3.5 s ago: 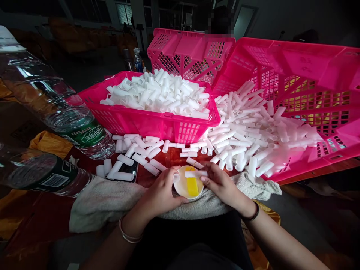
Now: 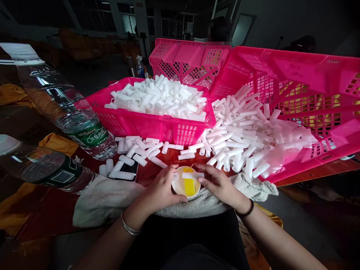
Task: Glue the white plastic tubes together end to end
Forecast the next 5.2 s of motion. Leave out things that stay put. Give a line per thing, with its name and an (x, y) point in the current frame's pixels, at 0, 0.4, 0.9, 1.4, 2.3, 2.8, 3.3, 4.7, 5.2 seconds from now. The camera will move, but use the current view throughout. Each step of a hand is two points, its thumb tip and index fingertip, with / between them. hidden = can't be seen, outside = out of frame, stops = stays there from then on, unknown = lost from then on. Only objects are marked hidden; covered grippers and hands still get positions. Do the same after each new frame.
white plastic tube: (193, 175) (195, 175) (193, 176) (199, 175) (224, 218) hidden hidden hidden hidden
white plastic tube: (175, 177) (174, 177) (173, 177) (173, 174) (217, 226) hidden hidden hidden hidden
white plastic tube: (159, 163) (159, 163) (159, 163) (159, 163) (159, 163) (164, 165) hidden (176, 181) (176, 179)
white plastic tube: hidden hidden hidden hidden hidden hidden (175, 158) (195, 179) (194, 179)
left hand: (185, 201)/(180, 170) (184, 200)/(180, 171) (184, 200)/(179, 170) (175, 179)/(177, 174) (229, 228)/(222, 244) (166, 174)/(173, 164) (165, 173)/(166, 171) (186, 203)/(181, 170) (185, 201)/(180, 171)
right hand: (198, 178)/(192, 170) (199, 179)/(197, 172) (199, 180)/(197, 178) (205, 182)/(205, 176) (231, 207)/(233, 226) unknown

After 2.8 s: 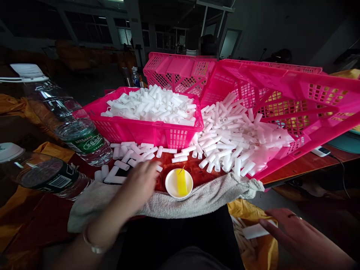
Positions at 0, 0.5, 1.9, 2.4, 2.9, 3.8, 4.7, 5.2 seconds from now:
white plastic tube: (159, 168) hidden (171, 183) (171, 182) (170, 182) (188, 208) hidden hidden
white plastic tube: hidden (167, 160) (187, 180) (186, 180) (188, 180) (195, 208) hidden hidden
white plastic tube: (115, 179) (115, 179) (115, 179) (115, 179) (115, 179) (115, 179) (119, 180) (126, 185)
left hand: (160, 175)/(167, 166) (159, 174)/(159, 173) (180, 203)/(175, 172) (179, 201)/(173, 173) (178, 200)/(173, 174) (192, 215)/(189, 216) (113, 180)/(121, 177) (126, 190)/(132, 176)

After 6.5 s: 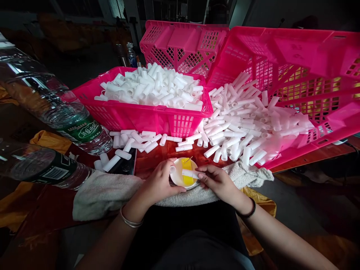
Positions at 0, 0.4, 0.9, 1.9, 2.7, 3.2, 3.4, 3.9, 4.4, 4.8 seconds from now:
white plastic tube: (173, 170) (173, 170) (171, 168) (225, 236) hidden hidden hidden hidden hidden hidden
white plastic tube: (191, 174) (193, 174) (192, 174) (235, 234) hidden hidden hidden hidden hidden hidden
white plastic tube: (123, 154) (123, 154) (123, 154) (123, 154) (134, 165) (154, 178) (156, 180) (172, 169) stops
white plastic tube: hidden hidden hidden hidden (207, 162) (189, 165) (192, 165) (193, 173) (195, 175) (196, 173)
left hand: (184, 190)/(177, 163) (184, 190)/(177, 162) (180, 181)/(175, 165) (247, 259)/(238, 252) (135, 167)/(139, 160) (157, 181)/(159, 182) (162, 182)/(162, 179) (183, 190)/(178, 161) (183, 188)/(177, 161) (177, 179)/(175, 169)
right hand: (199, 177)/(195, 171) (199, 176)/(196, 172) (201, 180)/(197, 178) (236, 223)/(239, 240) (208, 163)/(208, 161) (197, 169)/(189, 166) (197, 166)/(192, 163) (198, 176)/(194, 173) (201, 179)/(197, 174) (203, 179)/(203, 177)

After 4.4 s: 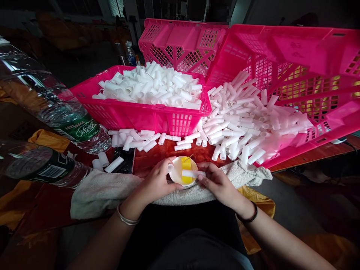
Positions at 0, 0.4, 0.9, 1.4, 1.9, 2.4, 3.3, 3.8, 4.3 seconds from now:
white plastic tube: (170, 168) (169, 169) (188, 182) (247, 220) hidden hidden hidden hidden hidden
white plastic tube: (193, 174) (194, 172) (203, 180) (260, 215) hidden hidden hidden hidden hidden
white plastic tube: (114, 164) (114, 164) (114, 164) (114, 164) (150, 165) (160, 174) (171, 167) stops
white plastic tube: (183, 147) (183, 147) (183, 147) (183, 147) (182, 149) (190, 162) (191, 170) (193, 174) (192, 174)
left hand: (181, 187)/(176, 160) (175, 177)/(173, 168) (184, 185)/(185, 180) (155, 177)/(152, 162) (148, 167)/(151, 159) (166, 178)/(165, 173) (181, 187)/(175, 161) stops
right hand: (199, 177)/(196, 172) (201, 178)/(201, 175) (201, 181)/(201, 183) (250, 204)/(252, 206) (189, 148)/(185, 144) (198, 166)/(190, 158) (197, 173)/(194, 172) (197, 176)/(194, 174) (198, 178)/(195, 177)

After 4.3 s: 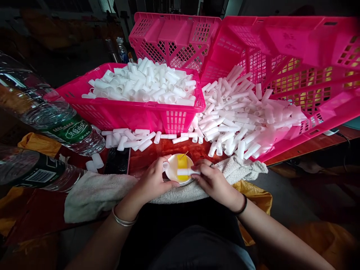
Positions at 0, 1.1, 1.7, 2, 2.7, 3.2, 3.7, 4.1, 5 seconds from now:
white plastic tube: (166, 165) (190, 189) (209, 179) (216, 169) hidden hidden hidden hidden hidden
white plastic tube: (188, 172) (202, 188) (235, 181) (232, 180) hidden hidden hidden hidden hidden
white plastic tube: (169, 137) (169, 137) (169, 137) (169, 137) (169, 137) (176, 144) (184, 153) (193, 162) (186, 168)
white plastic tube: hidden hidden hidden hidden hidden hidden hidden (143, 147) (168, 167)
left hand: (178, 183)/(171, 159) (198, 191)/(196, 198) (196, 189)/(197, 169) (202, 199)/(209, 190) unknown
right hand: (194, 175)/(191, 175) (195, 172)/(206, 186) (244, 179)/(235, 174) (233, 185)/(231, 177) (275, 193)/(272, 189) unknown

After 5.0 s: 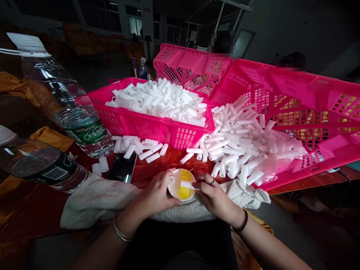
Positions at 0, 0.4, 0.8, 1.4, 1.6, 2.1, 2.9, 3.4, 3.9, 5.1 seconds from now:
white plastic tube: (190, 185) (191, 189) (191, 190) (189, 189) (191, 190) (196, 186) (276, 245) hidden hidden hidden
white plastic tube: (172, 181) (172, 180) (172, 182) (171, 180) (170, 180) (174, 182) (257, 246) hidden hidden hidden
thin wooden stick: (189, 172) (189, 172) (189, 172) (189, 172) (189, 172) (189, 172) (189, 172) (186, 173) (184, 173) (195, 184)
left hand: (179, 204)/(176, 174) (179, 203)/(177, 175) (180, 203)/(176, 175) (179, 202)/(177, 175) (179, 201)/(176, 175) (173, 185)/(177, 181) (184, 211)/(178, 170) (176, 202)/(176, 164) stops
right hand: (195, 191)/(191, 188) (197, 193)/(191, 189) (196, 194)/(193, 187) (196, 197)/(191, 196) (197, 193)/(194, 186) (202, 193)/(203, 186) (266, 230)/(271, 238) (187, 171)/(184, 172) (187, 171)/(185, 173) (201, 184)/(197, 187)

